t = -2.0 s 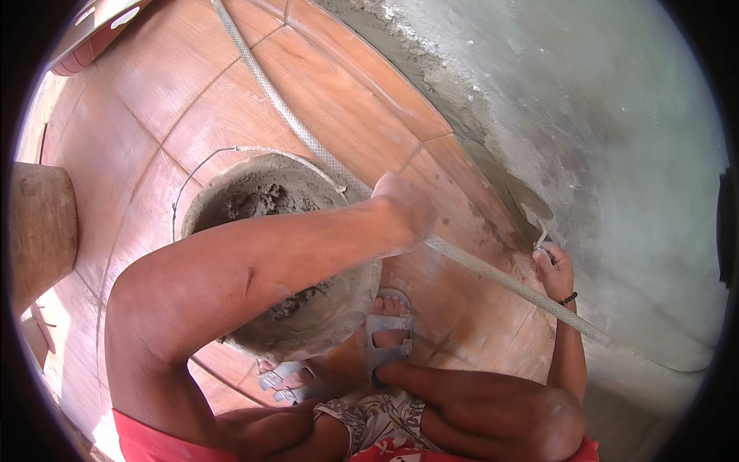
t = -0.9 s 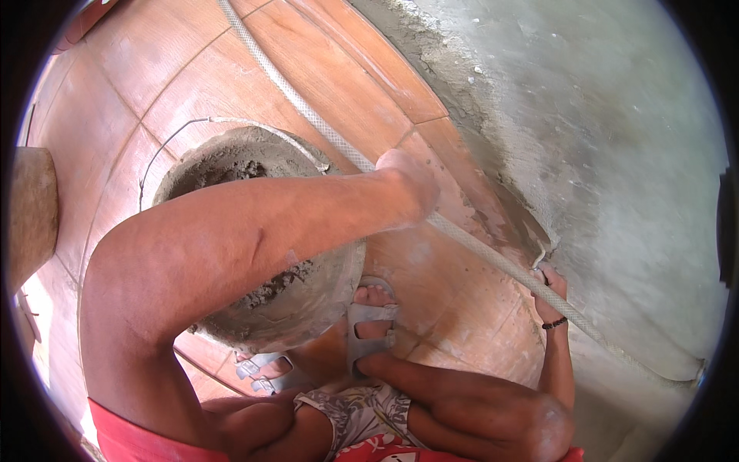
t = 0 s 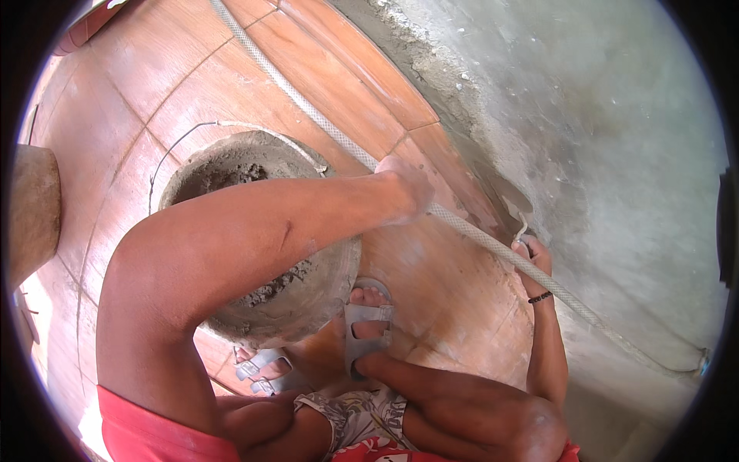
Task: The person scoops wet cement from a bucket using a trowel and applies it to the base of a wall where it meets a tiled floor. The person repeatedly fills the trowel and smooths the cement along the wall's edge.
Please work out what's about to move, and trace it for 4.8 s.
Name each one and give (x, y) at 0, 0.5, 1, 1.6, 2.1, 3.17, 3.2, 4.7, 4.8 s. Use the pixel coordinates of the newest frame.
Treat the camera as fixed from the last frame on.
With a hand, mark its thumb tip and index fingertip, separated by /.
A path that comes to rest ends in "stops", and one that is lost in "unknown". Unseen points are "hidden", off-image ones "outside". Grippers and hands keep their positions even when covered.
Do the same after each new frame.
metal trowel with wooden handle: (520, 217) (479, 279) (335, 268) (336, 292) (389, 271) (487, 169) (485, 169) (504, 162) (511, 157)
small cement bucket with wire handle: (259, 238) (259, 238) (256, 247) (291, 246) (250, 242) (264, 244) stops
white braided hose: (436, 211) (385, 143) (385, 143) (385, 143) (385, 143) (422, 187) (419, 189) (449, 217) (445, 210)
left hand: (395, 210)/(403, 202) (260, 82)/(246, 47) (201, 185)/(217, 170) (242, 175)/(250, 153) (157, 180)/(172, 162) (381, 198)/(390, 192) (381, 198)/(391, 192) (392, 218)/(397, 212) (390, 217)/(397, 208)
right hand: (514, 242)/(515, 242) (474, 322)/(476, 306) (402, 259)/(378, 235) (396, 293)/(364, 270) (405, 303)/(410, 285) (492, 208)/(490, 207) (495, 205)/(491, 206) (507, 206)/(505, 202) (516, 198)/(513, 195)

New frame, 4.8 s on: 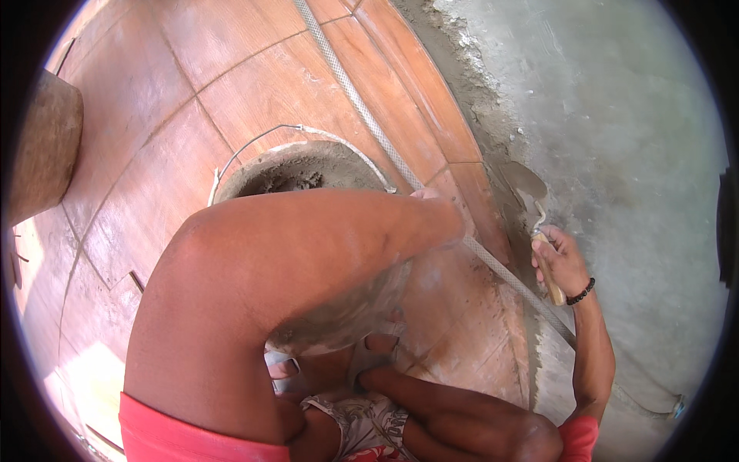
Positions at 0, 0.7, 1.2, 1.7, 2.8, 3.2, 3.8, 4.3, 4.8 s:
metal trowel with wooden handle: (537, 206) (446, 293) (325, 237) (327, 271) (508, 220) (505, 201) (544, 237) (510, 200) (543, 211)
white braided hose: (470, 243) (438, 170) stops
left hand: (421, 241)/(426, 233) (297, 132)/(281, 125) (306, 121)/(311, 140) (295, 139)/(291, 134) (268, 119)/(274, 126) (267, 120)/(273, 123) (270, 121)/(278, 123) (273, 123)/(280, 125) (276, 125)/(285, 126)
right hand: (536, 243)/(532, 239) (507, 302)/(491, 269) (397, 224)/(371, 197) (391, 268)/(371, 242) (499, 270)/(499, 255) (504, 236)/(494, 230) (524, 280)/(521, 262) (496, 232)/(495, 220) (545, 251)/(535, 239)

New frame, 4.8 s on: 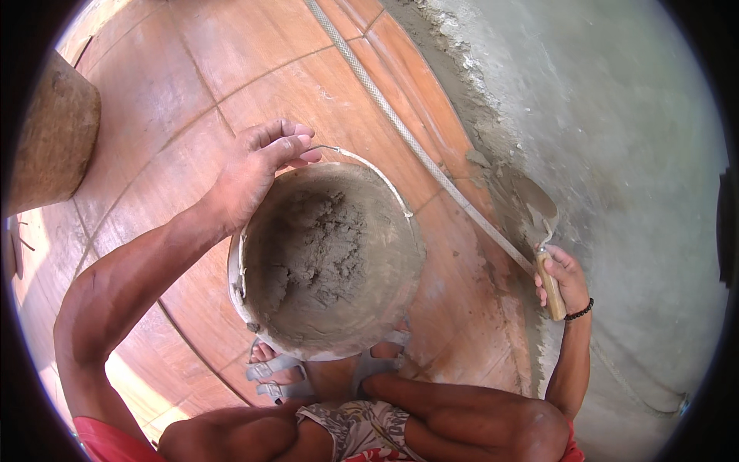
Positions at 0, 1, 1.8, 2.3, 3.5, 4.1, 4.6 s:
metal trowel with wooden handle: (544, 223) (550, 248) (432, 262) (443, 212) (525, 231) (524, 234) (459, 217)
white braided hose: (438, 174) (438, 174) (423, 181) (402, 190) (399, 199) (406, 203) (410, 196)
left hand: (305, 136)/(311, 137) (339, 134)/(325, 126) (398, 157)/(398, 160) (382, 158)/(381, 166) (369, 166)/(370, 169) (368, 165)/(372, 167) (380, 166)/(377, 167)
right hand: (546, 260)/(537, 250) (541, 292)/(537, 277) (436, 295)/(437, 279) (436, 243)/(439, 229) (521, 269)/(512, 257) (522, 268)/(515, 258) (456, 252)/(463, 235)

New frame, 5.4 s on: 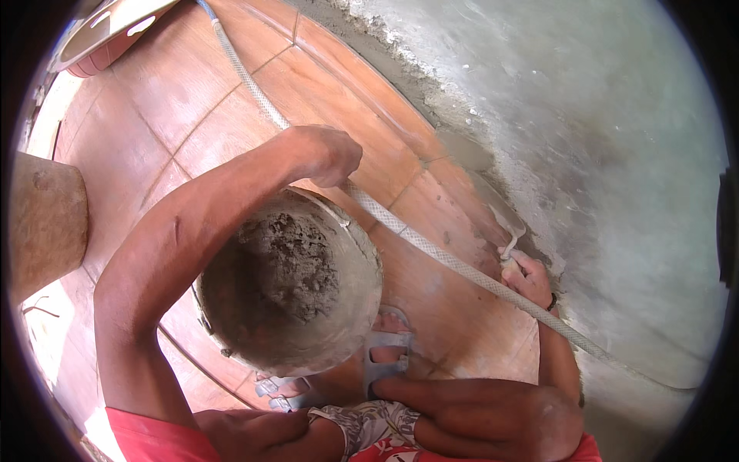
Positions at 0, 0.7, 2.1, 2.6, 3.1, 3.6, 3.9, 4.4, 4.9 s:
metal trowel with wooden handle: (508, 226) (512, 249) (344, 284) (348, 313) (358, 325) (470, 245) (474, 211) (482, 162) (483, 194)
small cement bucket with wire handle: (289, 281) (289, 281) (313, 282) (329, 280) (316, 279) (303, 276) stops
white braided hose: (367, 203) (380, 192) (385, 161) stops
left hand: (325, 172)/(333, 174) (346, 172)/(350, 166) (260, 238)/(280, 218) (273, 241)/(286, 219) (261, 239)/(274, 224) (231, 233)/(244, 219) (227, 235)/(239, 221) (227, 238)/(242, 220) (228, 237)/(247, 220)
right hand: (509, 269)/(504, 250) (516, 283)/(519, 267) (410, 276)/(396, 255) (410, 319)/(395, 297) (400, 352)/(392, 327) (481, 303)/(483, 267) (479, 273)/(480, 253) (488, 208)/(484, 191) (482, 246)/(487, 219)

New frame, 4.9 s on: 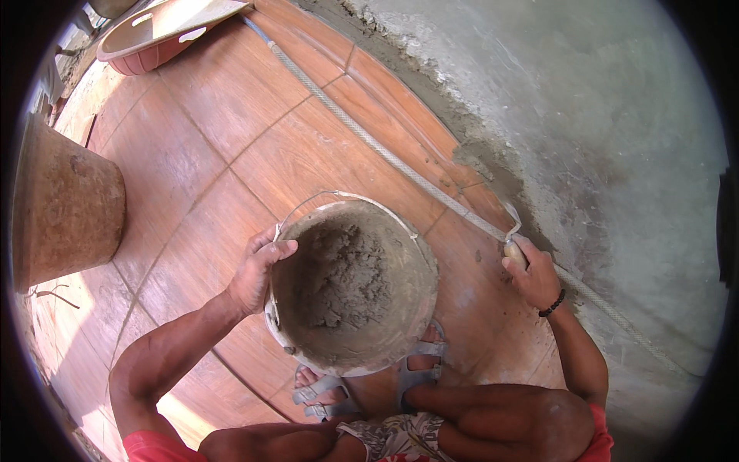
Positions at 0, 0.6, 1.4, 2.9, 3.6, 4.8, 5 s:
metal trowel with wooden handle: (508, 215) (498, 168) (488, 156) (428, 256) (475, 268) (432, 184) (427, 191)
small cement bucket with wire handle: (352, 286) (351, 287) (356, 279) (215, 228) (227, 221) stops
white braided hose: (427, 186) (427, 186) (427, 186) (427, 186) (425, 190) (386, 232) (381, 243)
left hand: (293, 244)/(308, 230) (291, 245)/(305, 232) (309, 235)/(322, 229) (153, 239)/(158, 231) (398, 197)/(410, 181) (364, 213)/(367, 214) (357, 218)/(355, 222)
right hand: (508, 259)/(512, 236) (503, 202)/(497, 193) (499, 187)/(492, 182) (452, 302)/(446, 277) (478, 303)/(481, 285) (432, 224)/(438, 203) (440, 233)/(443, 208)

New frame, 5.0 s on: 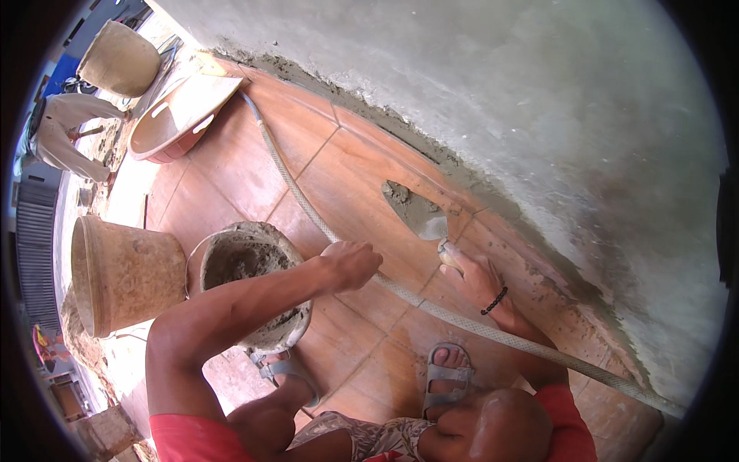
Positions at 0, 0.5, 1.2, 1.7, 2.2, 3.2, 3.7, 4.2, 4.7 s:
metal trowel with wooden handle: (431, 228) (504, 219) (470, 330) (294, 267) (302, 306) (440, 253) (488, 188) (548, 206) (489, 180)
small cement bucket with wire handle: (254, 284) (254, 284) (254, 284) (250, 280) (257, 270) (248, 265) (251, 263) (245, 263) (244, 262)
white braided hose: (388, 284) (392, 281) (363, 200) stops
left hand: (363, 266)/(364, 267) (365, 272)/(370, 269) (219, 221)/(214, 188) (222, 289)/(223, 264) (233, 270)/(230, 240) (203, 257)/(219, 240) stops
right hand: (447, 267)/(450, 241) (504, 266)/(501, 246) (480, 361)/(481, 339) (316, 245)/(307, 231) (328, 299)/(321, 282) (437, 303)/(449, 280) (494, 235)/(497, 221) (543, 265)/(546, 247) (496, 217)/(504, 212)

